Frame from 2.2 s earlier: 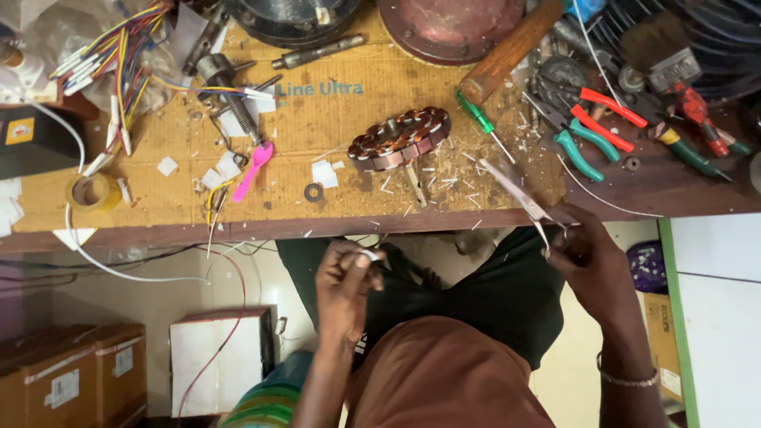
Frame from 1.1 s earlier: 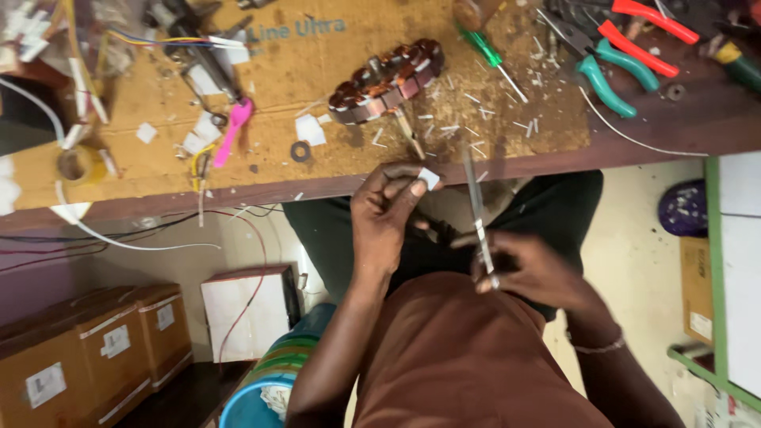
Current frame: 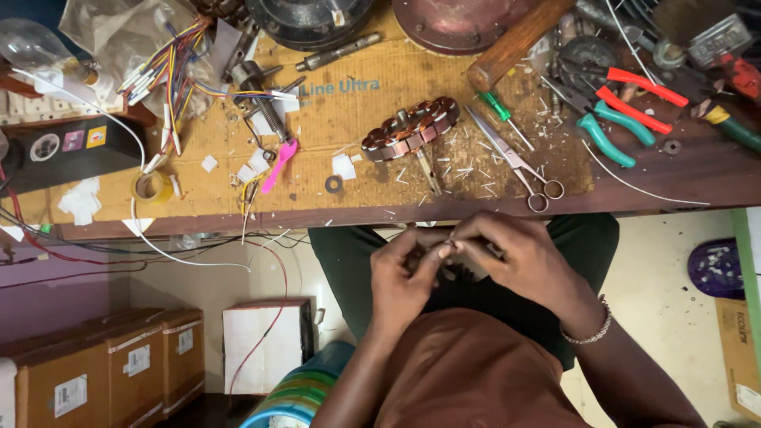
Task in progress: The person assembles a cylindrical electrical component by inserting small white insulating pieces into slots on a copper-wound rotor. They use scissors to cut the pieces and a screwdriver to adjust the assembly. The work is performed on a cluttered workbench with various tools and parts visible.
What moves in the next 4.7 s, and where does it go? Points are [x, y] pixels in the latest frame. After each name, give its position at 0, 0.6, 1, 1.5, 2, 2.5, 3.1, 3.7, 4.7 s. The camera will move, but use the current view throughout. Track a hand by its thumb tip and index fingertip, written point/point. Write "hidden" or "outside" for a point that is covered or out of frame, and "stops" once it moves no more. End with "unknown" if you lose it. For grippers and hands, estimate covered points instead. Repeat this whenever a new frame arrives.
small white insulating paper piece: [451, 245] [440, 237] [450, 235] [442, 238] [435, 240] [428, 242] [434, 250] [440, 258] [452, 136]
copper-wound rotor with shaft: [411, 131] [411, 131] [411, 131] [411, 131] [411, 131] [411, 131] [411, 131] [411, 131] [425, 149]
left hand: [443, 247]/[445, 243] [429, 241]/[430, 242] [451, 241]/[444, 233] [432, 243]/[430, 238] [423, 263]/[426, 261] [412, 248]/[412, 244] [419, 248]/[415, 239] [436, 264]/[429, 256] [436, 164]/[422, 81]
right hand: [459, 249]/[459, 234] [450, 243]/[450, 229] [463, 235]/[458, 229] [452, 230]/[453, 223] [438, 267]/[444, 259] [440, 245]/[435, 235] [434, 250]/[436, 239] [446, 256]/[449, 255] [466, 132]/[467, 123]

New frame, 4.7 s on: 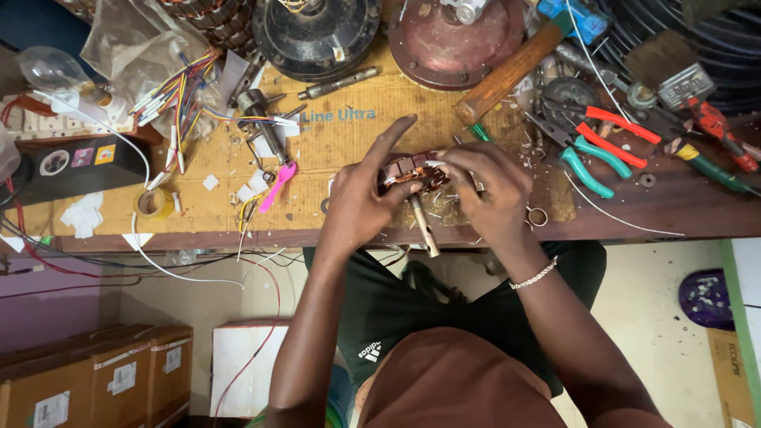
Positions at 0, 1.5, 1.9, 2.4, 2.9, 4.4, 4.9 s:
small white insulating paper piece: [435, 164] [436, 159] [428, 165] [420, 160] [422, 171] stops
left hand: [420, 190]/[407, 115] [417, 175]/[415, 142] [418, 174]/[416, 141] [415, 176]/[419, 142] [415, 170]/[418, 141] [426, 180]/[420, 154] [423, 185]/[418, 157]
right hand: [448, 161]/[449, 153] [446, 155]/[446, 148] [440, 162]/[439, 154] [438, 162]/[435, 154] [435, 172]/[434, 162] [449, 176]/[434, 166] [439, 173]/[434, 172]

